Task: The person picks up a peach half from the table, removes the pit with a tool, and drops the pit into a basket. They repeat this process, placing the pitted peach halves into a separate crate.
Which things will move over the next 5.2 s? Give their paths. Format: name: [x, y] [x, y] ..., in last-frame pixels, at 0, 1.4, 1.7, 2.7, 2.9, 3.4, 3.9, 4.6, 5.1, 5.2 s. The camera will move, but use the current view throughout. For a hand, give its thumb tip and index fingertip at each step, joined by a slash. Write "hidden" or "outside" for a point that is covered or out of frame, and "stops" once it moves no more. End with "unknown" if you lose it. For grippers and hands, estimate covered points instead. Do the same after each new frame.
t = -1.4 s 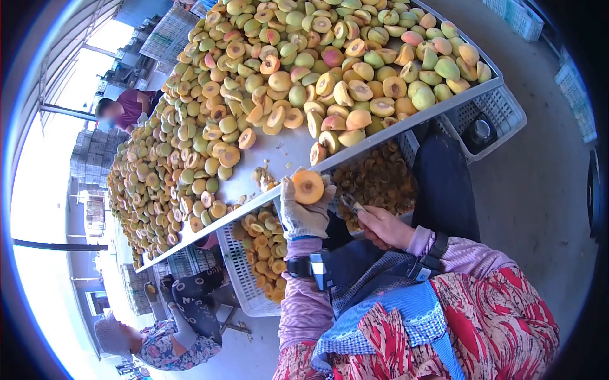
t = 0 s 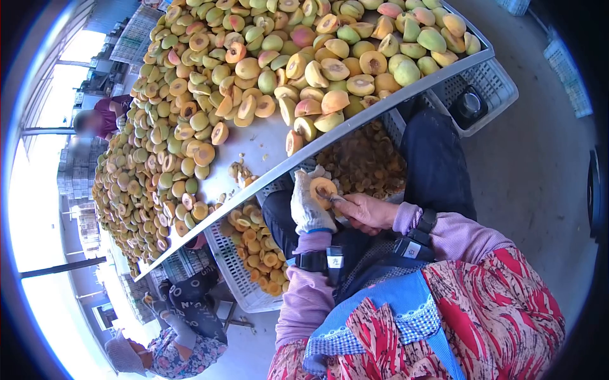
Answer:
metal pitting tool: [334, 198] [338, 211] [345, 217] hidden hidden [344, 196] [334, 210] [334, 213] [345, 217] [348, 214]
orange peach half: [322, 192] [332, 196] [339, 204] hidden hidden hidden hidden hidden hidden hidden
orange peach half: [294, 142] [294, 142] [294, 142] [294, 142] [295, 139] [283, 176] [319, 200] [322, 203] [332, 201] [338, 196]
left hand: [297, 175]/[319, 171] [310, 176]/[324, 176] [325, 184]/[335, 184] [221, 190]/[217, 188] [286, 137]/[269, 133] [258, 172]/[269, 154] [291, 194]/[312, 182] [295, 186]/[317, 184] [305, 177]/[329, 183] [313, 172]/[337, 175]
right hand: [336, 198]/[347, 213] [341, 210]/[355, 226] [346, 218]/[362, 234] [368, 208]/[366, 188] [370, 210]/[368, 189] [346, 207]/[351, 215] [337, 221]/[338, 218] [335, 217]/[345, 233] [345, 210]/[361, 230] [351, 206]/[363, 229]

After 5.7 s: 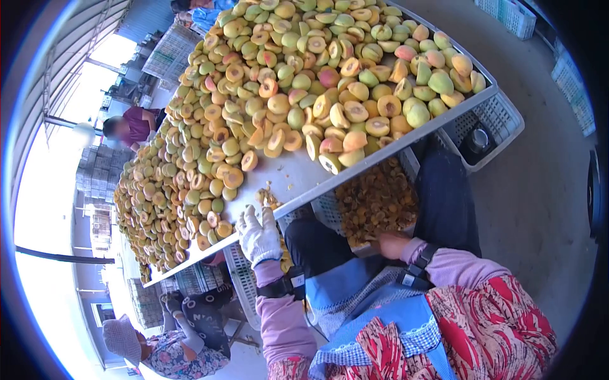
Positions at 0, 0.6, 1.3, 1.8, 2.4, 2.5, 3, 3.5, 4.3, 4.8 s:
metal pitting tool: hidden hidden hidden [372, 205] [363, 221] [361, 230] [357, 232] [365, 227] [357, 228] [356, 231]
yellow peach half: hidden hidden hidden [317, 141] [333, 203] [335, 214] [337, 218] [346, 220] stops
left hand: [271, 211]/[253, 206] [334, 113]/[328, 100] [327, 124]/[316, 112] [318, 141]/[306, 125] [319, 195]/[323, 187] [316, 207]/[327, 198] [318, 213]/[330, 204] [336, 218]/[339, 210] [327, 214]/[336, 206] [328, 213]/[334, 207]
right hand: [372, 243]/[372, 237] [360, 227]/[368, 223] [360, 239]/[368, 234] [373, 218]/[374, 221] [370, 233]/[365, 233] [364, 240]/[362, 239] [360, 241]/[364, 243] [368, 236]/[372, 236] [357, 234]/[358, 244] [354, 237]/[356, 244]

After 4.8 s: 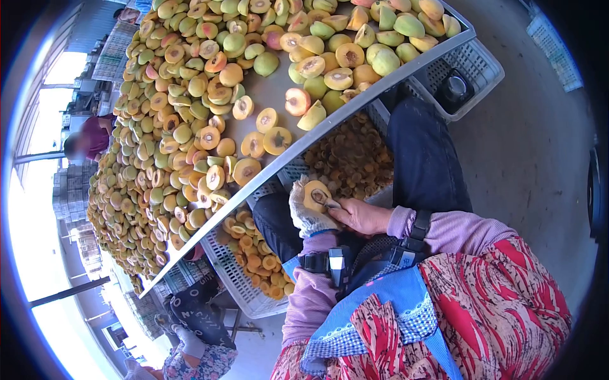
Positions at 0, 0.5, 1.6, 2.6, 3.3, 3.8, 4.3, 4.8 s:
metal pitting tool: [330, 202] [333, 204] [337, 202] [342, 211] [350, 187] [341, 188] [316, 204] [318, 204]
yellow peach half: [317, 196] [320, 197] [324, 196] [333, 200] [303, 200] hidden hidden hidden
yellow peach half: [246, 171] [246, 171] [246, 171] [246, 171] [246, 171] [249, 165] [286, 193] [304, 199]
left hand: [295, 186]/[301, 178] [303, 181]/[312, 175] [300, 186]/[312, 178] [318, 184]/[326, 182] [272, 192]/[286, 185] [246, 165]/[234, 161] [261, 190]/[277, 175] [268, 197]/[293, 183]
right hand: [329, 209]/[334, 217] [333, 212]/[343, 222] [337, 211]/[343, 217] [343, 221]/[348, 216] [352, 194]/[357, 187] [342, 198]/[345, 185] [322, 217]/[323, 209] [321, 214]/[324, 209]

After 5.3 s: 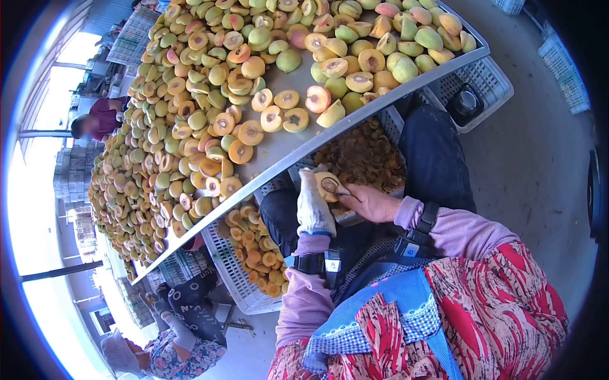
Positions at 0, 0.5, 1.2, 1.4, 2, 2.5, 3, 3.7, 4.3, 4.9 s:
metal pitting tool: [339, 189] [348, 194] [342, 197] [342, 200] [356, 221] [349, 205] [348, 184] [335, 203] [329, 198] [341, 212]
yellow peach half: [326, 185] [331, 189] [333, 191] [333, 188] [344, 204] [325, 173] hidden hidden hidden hidden
orange peach half: [241, 151] [241, 151] [241, 151] [241, 151] [241, 151] [241, 151] [239, 149] [309, 195] [315, 194] [331, 201]
left hand: [300, 177]/[317, 171] [310, 182]/[319, 172] [313, 175]/[325, 173] [314, 175]/[321, 173] [335, 191]/[345, 185] [300, 158]/[314, 155] [240, 153]/[217, 151] [279, 189]/[304, 171] [283, 187]/[306, 173] [303, 181]/[327, 180]
right hand: [341, 202]/[343, 203] [350, 203]/[354, 205] [340, 203]/[345, 213] [341, 207]/[347, 220] [355, 215]/[368, 234] [355, 196]/[365, 218] [350, 190]/[350, 182] [340, 212]/[338, 207] [331, 208]/[332, 208] [343, 211]/[360, 225]

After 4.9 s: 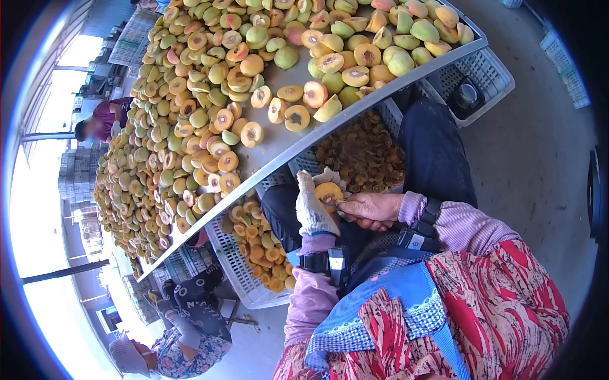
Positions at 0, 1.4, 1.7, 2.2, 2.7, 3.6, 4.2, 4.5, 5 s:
metal pitting tool: [338, 205] [368, 139] [331, 180] [331, 194] [333, 196] [336, 190] [350, 215] [352, 213] [359, 182]
yellow-orange peach half: [252, 134] [255, 115] [275, 169] [316, 189] [320, 189] [323, 186] [337, 198] [342, 196] hidden
left hand: [300, 175]/[325, 174] [261, 118]/[247, 112] [271, 166]/[260, 149] [285, 182]/[306, 171] [291, 183]/[306, 173] [295, 174]/[316, 168] [325, 176]/[336, 178] [323, 170]/[342, 172] [226, 191]/[229, 186]
right hand: [340, 204]/[357, 219] [368, 146]/[367, 162] [342, 182]/[345, 200] [334, 204]/[333, 201] [334, 202]/[334, 211] [337, 194]/[343, 211] [348, 207]/[364, 225] [353, 205]/[367, 226] [355, 191]/[360, 185]

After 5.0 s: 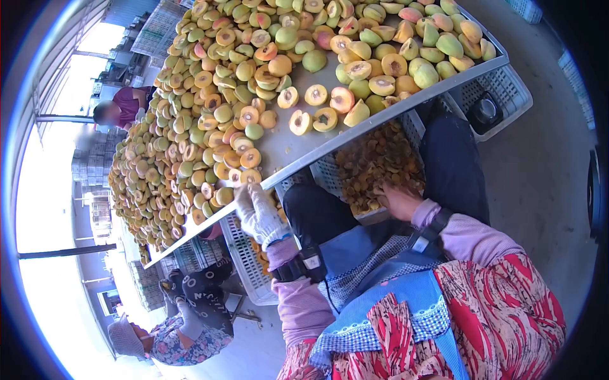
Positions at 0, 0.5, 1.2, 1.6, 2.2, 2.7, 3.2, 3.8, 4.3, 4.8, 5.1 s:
metal pitting tool: [378, 188] [367, 181] [358, 190] [354, 191] [352, 194] [353, 199] [360, 206] [365, 217] [367, 211] [368, 202] [368, 199]
yellow peach half: [300, 122] [307, 112] [337, 181] [339, 185] [341, 190] [341, 193] [349, 196] [353, 198] [355, 192] hidden hidden
left hand: [250, 187]/[253, 182] [314, 113]/[301, 106] [313, 181]/[322, 168] [314, 180]/[328, 169] [313, 181]/[334, 172] [304, 182]/[336, 177] [323, 175]/[348, 176] [331, 174]/[350, 178] [325, 170]/[345, 168] [238, 192]/[232, 195] [252, 155]/[234, 158]
right hand: [374, 197]/[379, 192] [367, 188]/[365, 189] [364, 197]/[364, 201] [357, 197]/[358, 199] [355, 202]/[353, 194] [354, 206]/[352, 200] [361, 209]/[372, 223] [368, 210]/[378, 229] [370, 203]/[378, 226] [376, 205]/[378, 203] [374, 207]/[378, 198]

